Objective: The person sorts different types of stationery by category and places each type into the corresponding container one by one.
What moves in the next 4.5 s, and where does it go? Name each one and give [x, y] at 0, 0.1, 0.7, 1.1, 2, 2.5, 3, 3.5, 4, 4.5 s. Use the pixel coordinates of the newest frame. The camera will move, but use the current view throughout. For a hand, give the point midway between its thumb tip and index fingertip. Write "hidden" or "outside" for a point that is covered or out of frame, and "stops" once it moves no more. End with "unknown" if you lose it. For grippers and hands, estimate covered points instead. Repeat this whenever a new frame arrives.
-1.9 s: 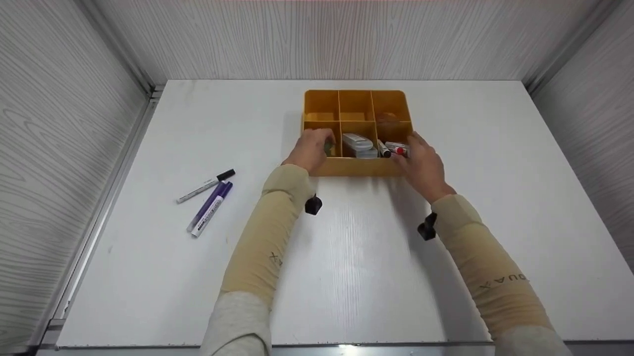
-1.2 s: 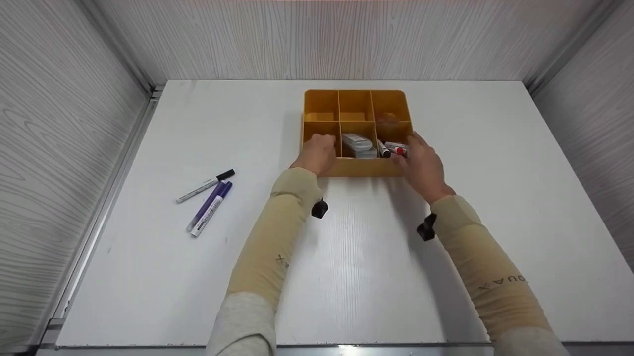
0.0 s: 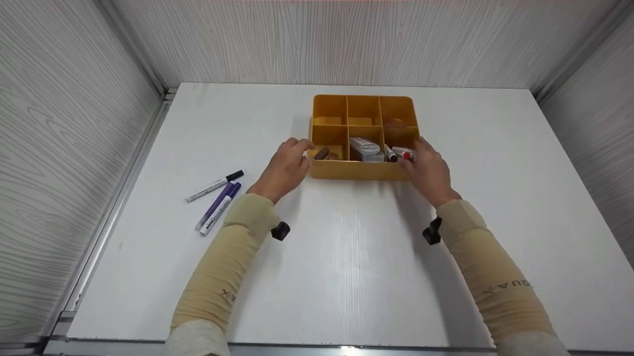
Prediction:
white marker with blue cap: [220, 210] [220, 210] hidden hidden [226, 202] [226, 203] [237, 198] [250, 183] [272, 163] [302, 147]
left hand: [307, 149] [301, 151] [266, 162] [235, 177] [214, 208] [216, 211] [228, 206] [242, 190] [263, 170] [288, 157]

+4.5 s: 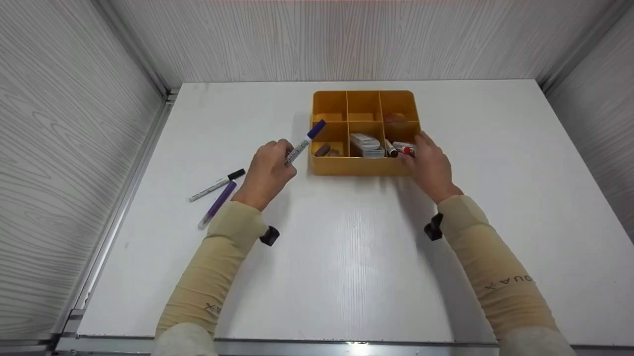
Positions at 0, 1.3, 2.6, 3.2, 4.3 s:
white marker with blue cap: [302, 144] [389, 138] [408, 149] [397, 145] [397, 145]
left hand: [288, 155] [367, 139] [400, 149] [375, 143] [259, 160]

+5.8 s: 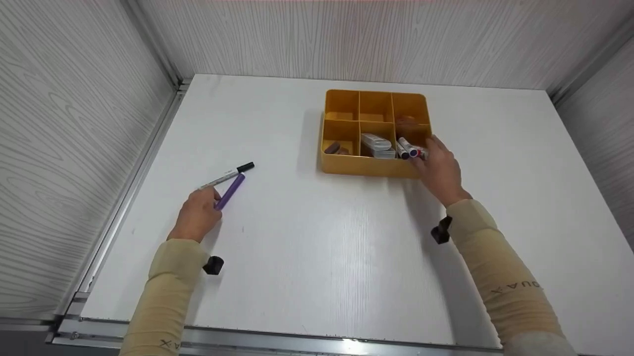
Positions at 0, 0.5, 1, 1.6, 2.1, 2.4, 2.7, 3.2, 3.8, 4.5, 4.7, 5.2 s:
purple pen: [227, 196] [230, 195] [241, 190] [268, 173] [299, 154] [316, 146] [345, 136] [378, 137] [402, 137] hidden hidden hidden
left hand: [215, 201] [217, 203] [231, 197] [256, 182] [283, 164] [299, 154] [326, 143] [358, 135] [386, 131] [413, 141] [419, 152] [424, 147]

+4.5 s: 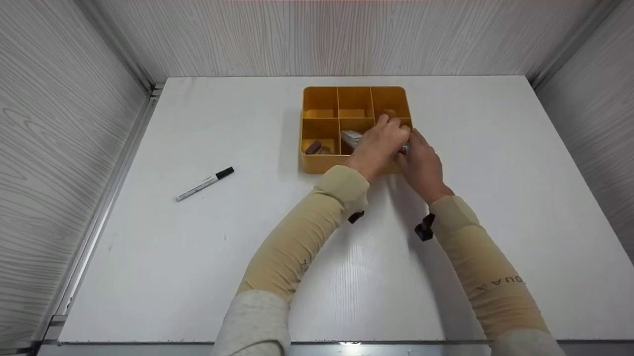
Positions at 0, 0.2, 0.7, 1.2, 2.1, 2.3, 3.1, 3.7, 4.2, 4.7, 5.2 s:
left hand: [394, 136] [401, 146] [405, 141] [381, 136] [293, 133] [274, 140] [212, 161] [191, 180] [186, 186] [187, 187] [203, 176]

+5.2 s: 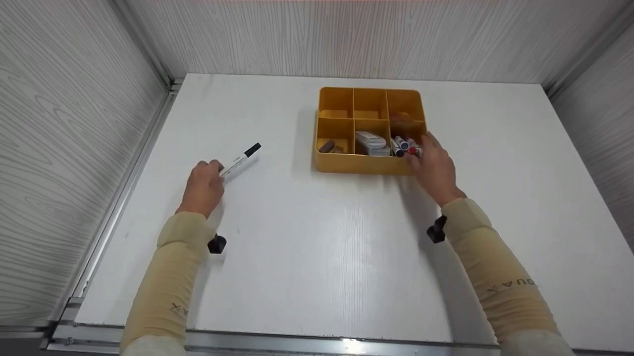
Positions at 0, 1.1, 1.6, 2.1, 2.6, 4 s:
thin white marker with black cap: [235, 164] [303, 135] [354, 126] [385, 126] [397, 129] hidden
left hand: [219, 170] [279, 143] [324, 134] [353, 128] [370, 128] [410, 145]

